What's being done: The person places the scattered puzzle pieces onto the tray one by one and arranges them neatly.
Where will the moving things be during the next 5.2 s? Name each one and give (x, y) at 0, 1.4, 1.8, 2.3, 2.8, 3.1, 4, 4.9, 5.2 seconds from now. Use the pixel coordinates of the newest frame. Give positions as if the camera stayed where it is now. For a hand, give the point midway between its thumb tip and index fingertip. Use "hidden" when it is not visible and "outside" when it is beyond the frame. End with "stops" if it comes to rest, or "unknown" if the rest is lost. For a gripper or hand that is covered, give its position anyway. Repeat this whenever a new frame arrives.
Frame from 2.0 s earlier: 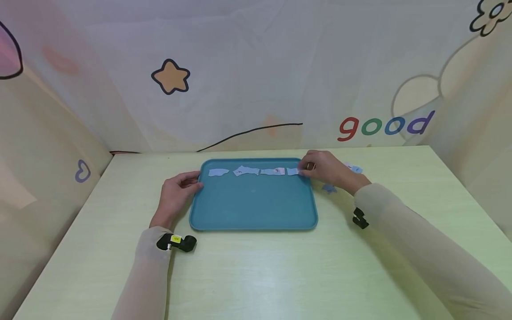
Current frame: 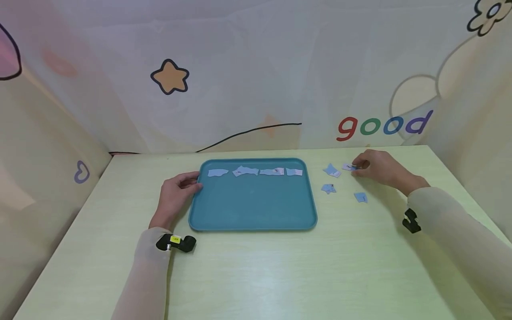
pink and blue puzzle piece with red mark: (351, 167) (330, 162) (305, 161) (275, 164) (254, 167) (242, 170) (219, 180) (215, 184) (213, 185)
right hand: (349, 169) (330, 165) (308, 164) (282, 167) (261, 170) (250, 172) (227, 179) (223, 182) (222, 183)

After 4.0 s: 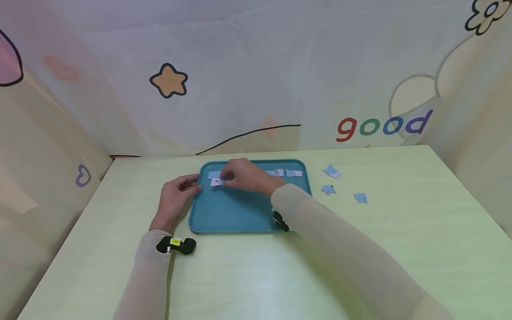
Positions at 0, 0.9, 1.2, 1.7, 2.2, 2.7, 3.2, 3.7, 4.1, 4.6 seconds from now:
right hand: (226, 181) (222, 185) (222, 185) (238, 175) (274, 172) (308, 172) (327, 182) stops

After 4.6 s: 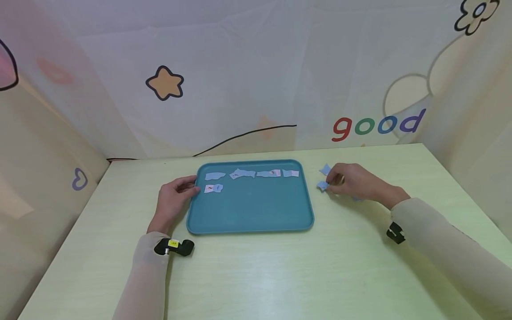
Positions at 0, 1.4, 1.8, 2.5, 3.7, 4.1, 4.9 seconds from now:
star-shaped blue puzzle piece with black back: (323, 186) (330, 229) (330, 229) (330, 228) (319, 195) (293, 180) (263, 171)
right hand: (325, 185) (320, 188) (323, 207) (327, 225) (321, 196) (297, 181) (268, 172)

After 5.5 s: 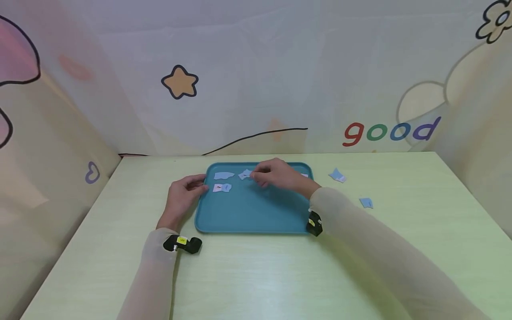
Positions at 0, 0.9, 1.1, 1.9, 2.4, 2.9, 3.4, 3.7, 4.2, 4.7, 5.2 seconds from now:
star-shaped blue puzzle piece with black back: (250, 174) (244, 185) stops
right hand: (255, 177) (249, 185) (249, 186) (250, 185) (291, 170) (327, 166) (337, 174) (337, 177) (339, 178) (334, 177) (334, 175)

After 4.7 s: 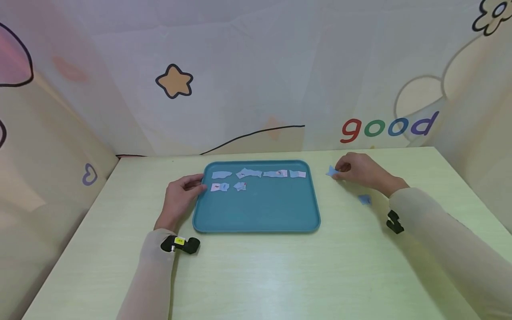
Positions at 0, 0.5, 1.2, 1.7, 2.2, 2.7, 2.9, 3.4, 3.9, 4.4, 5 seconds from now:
pointed blue puzzle piece with pale corner: (334, 172) (333, 170) (319, 163) (288, 163) (266, 170) (260, 179) (260, 182) stops
right hand: (332, 174) (332, 172) (318, 167) (291, 167) (270, 173) (265, 181) (264, 183) (264, 184) (273, 180) (301, 176) (331, 181)

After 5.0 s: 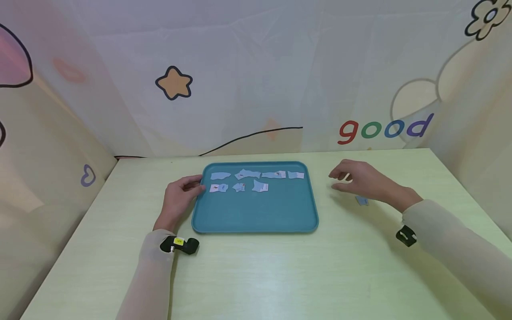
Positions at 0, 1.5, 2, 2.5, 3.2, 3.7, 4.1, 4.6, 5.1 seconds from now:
small squarish blue puzzle piece: (362, 200) (363, 199) (353, 194) (329, 182) (295, 179) (285, 183) stops
right hand: (328, 182) (361, 199) (353, 194) (331, 183) (300, 180) (289, 183) stops

